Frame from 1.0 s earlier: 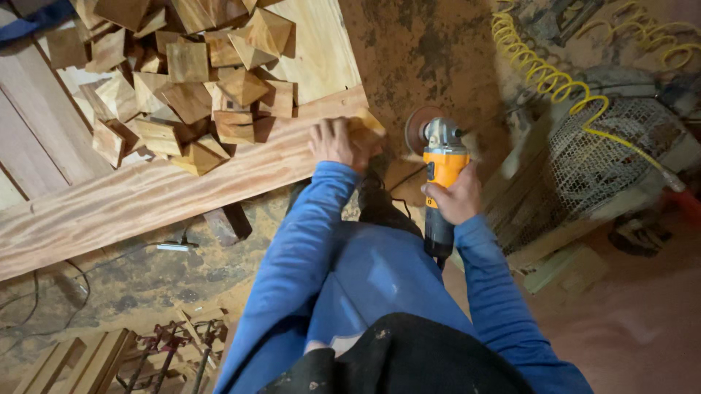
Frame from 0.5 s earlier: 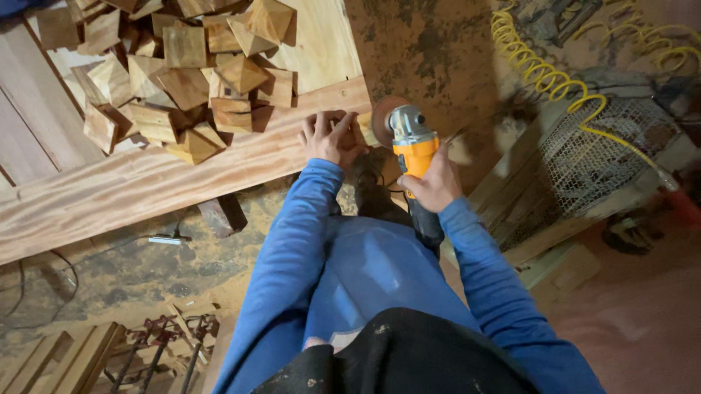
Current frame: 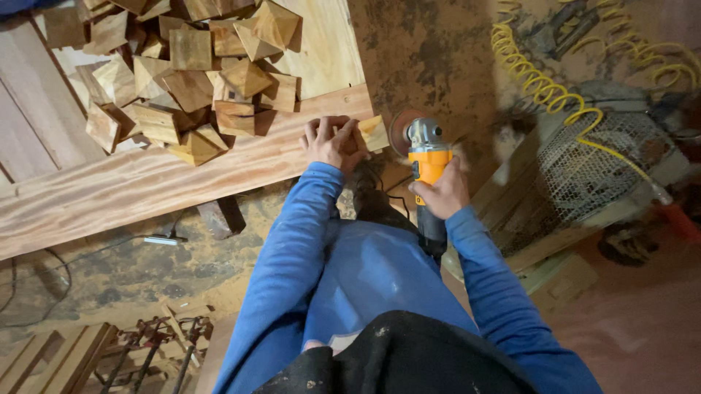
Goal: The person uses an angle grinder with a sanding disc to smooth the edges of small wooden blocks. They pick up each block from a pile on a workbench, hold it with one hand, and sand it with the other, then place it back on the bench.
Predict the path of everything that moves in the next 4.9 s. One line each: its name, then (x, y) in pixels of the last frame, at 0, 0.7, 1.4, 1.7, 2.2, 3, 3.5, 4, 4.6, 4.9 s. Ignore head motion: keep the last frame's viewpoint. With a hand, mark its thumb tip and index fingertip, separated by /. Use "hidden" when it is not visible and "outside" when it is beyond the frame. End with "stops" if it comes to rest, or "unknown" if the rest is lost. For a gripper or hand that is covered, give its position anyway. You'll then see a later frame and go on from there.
orange and black angle grinder: (430, 172) (425, 165) (421, 167) (412, 167) (429, 160) (442, 174) (417, 167) (423, 163) (417, 164) (410, 165)
small pyramid-shaped wooden block: (369, 134) (368, 136) (366, 133) (359, 137) (368, 134) (357, 126) (360, 133) stops
left hand: (364, 156)/(355, 121) (363, 153)/(353, 117) (363, 158)/(354, 124) (362, 158)/(354, 123) (361, 157)/(352, 122) (345, 146)/(326, 113) (361, 152)/(347, 122) stops
right hand: (412, 184)/(443, 158) (411, 179)/(443, 154) (407, 182)/(435, 153) (399, 184)/(426, 154) (413, 174)/(440, 150) (425, 185)/(454, 163) (405, 183)/(434, 152) (408, 177)/(437, 149) (404, 180)/(442, 145) (399, 182)/(431, 150)

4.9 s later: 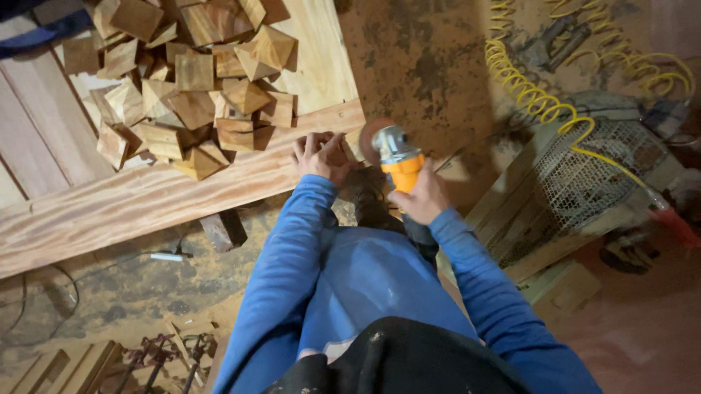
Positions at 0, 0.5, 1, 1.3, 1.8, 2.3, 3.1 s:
orange and black angle grinder: (405, 176) (437, 175) (423, 178) (404, 174) (422, 171) (424, 175) (422, 193)
left hand: (354, 165)/(344, 136) (345, 156)/(330, 119) (360, 162)/(337, 134) (354, 166)/(338, 136) (350, 163)/(341, 135) (360, 159)/(356, 133) (361, 162)/(360, 137)
right hand: (395, 193)/(425, 162) (419, 186)/(446, 168) (408, 192)/(433, 164) (392, 191)/(418, 160) (409, 184)/(431, 161) (430, 177)/(412, 171) (426, 196)/(412, 196)

